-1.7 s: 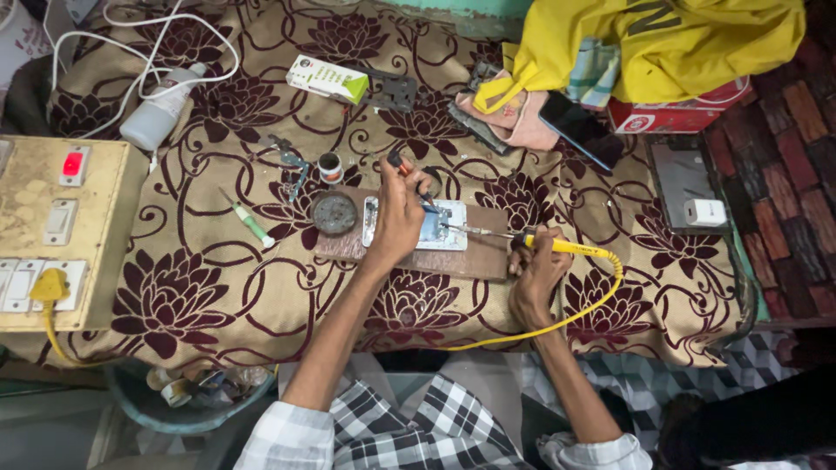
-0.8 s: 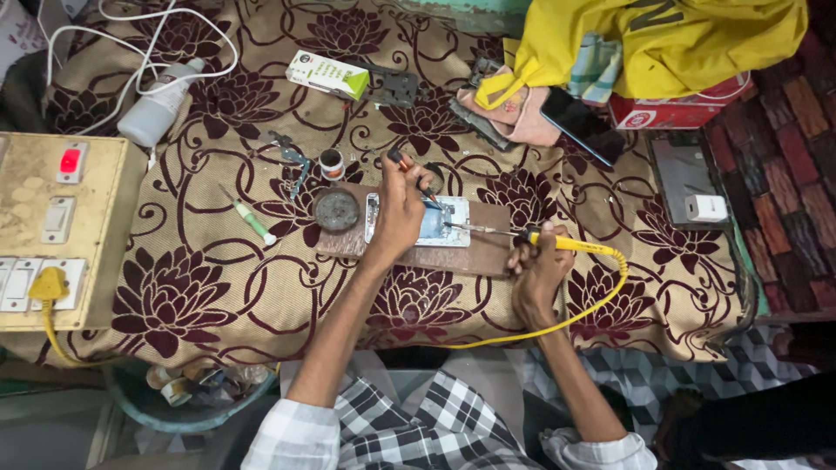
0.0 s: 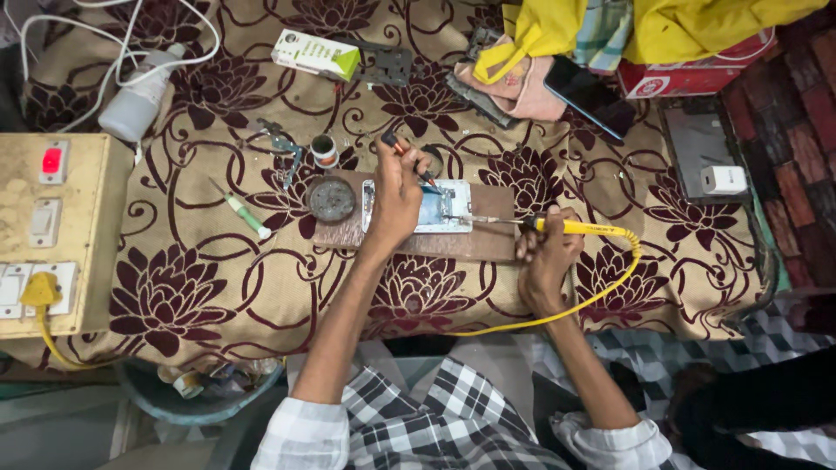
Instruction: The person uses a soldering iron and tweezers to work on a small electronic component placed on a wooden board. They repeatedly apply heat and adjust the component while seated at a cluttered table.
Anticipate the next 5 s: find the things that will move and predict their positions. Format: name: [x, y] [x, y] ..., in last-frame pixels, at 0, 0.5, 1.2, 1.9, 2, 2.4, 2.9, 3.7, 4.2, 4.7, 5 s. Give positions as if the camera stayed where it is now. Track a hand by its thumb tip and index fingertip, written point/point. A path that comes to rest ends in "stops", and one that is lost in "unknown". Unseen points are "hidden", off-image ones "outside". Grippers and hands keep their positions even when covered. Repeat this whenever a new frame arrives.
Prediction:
right hand: [553, 209]/[549, 227] [564, 210]/[555, 223] [557, 208]/[541, 223] [559, 208]/[549, 226] [555, 207]/[546, 223] [559, 210]/[548, 228] [556, 207]/[543, 225] [585, 219]/[557, 219] [567, 218]/[546, 224] stops

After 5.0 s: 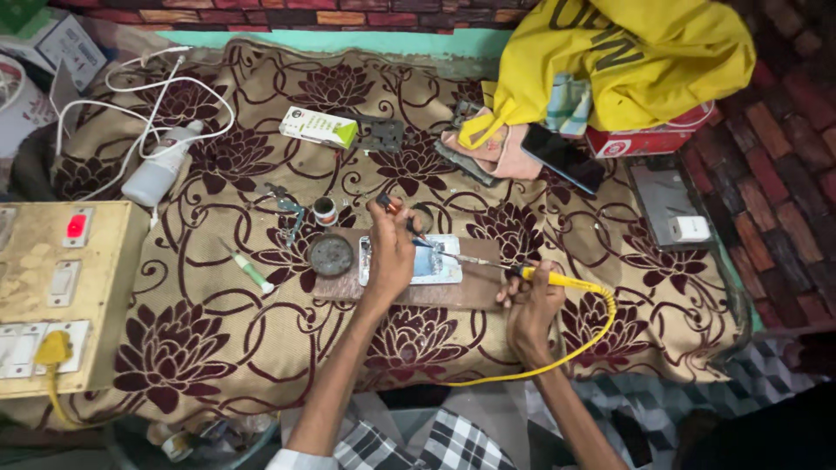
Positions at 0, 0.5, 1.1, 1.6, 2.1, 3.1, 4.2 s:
yellow soldering iron: [526, 273] [529, 266] [522, 271] [587, 262] [571, 298] [524, 270] [760, 306]
right hand: [547, 264]/[528, 267] [541, 258]/[530, 269] [533, 254]/[530, 270] [614, 256]/[595, 262] [603, 291]/[581, 299] [535, 257]/[527, 274] [730, 274]/[690, 241]

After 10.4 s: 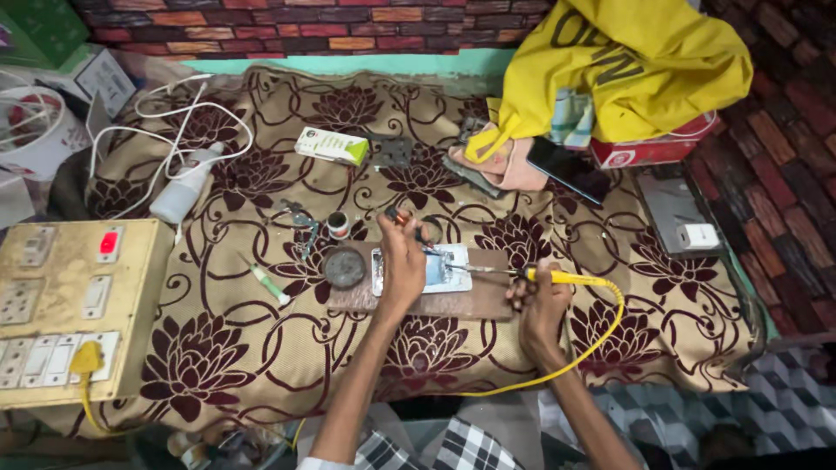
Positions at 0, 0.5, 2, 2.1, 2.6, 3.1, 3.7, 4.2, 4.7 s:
black and orange precision screwdriver: [413, 234] [413, 233] [408, 233] [408, 234] [405, 234] [404, 233] [403, 233] [409, 224] [368, 257]
left hand: [408, 222]/[409, 220] [410, 220]/[409, 221] [404, 225]/[405, 221] [404, 221]/[405, 222] [401, 223]/[400, 221] [399, 222]/[402, 222] [402, 226]/[402, 223] [411, 220]/[414, 219] [364, 248]/[375, 245]
right hand: [543, 264]/[534, 280] [547, 260]/[537, 276] [542, 260]/[536, 276] [539, 261]/[534, 277] [543, 263]/[537, 279] [539, 266]/[532, 280] [536, 264]/[529, 278] [541, 261]/[534, 277] [562, 267]/[539, 279]

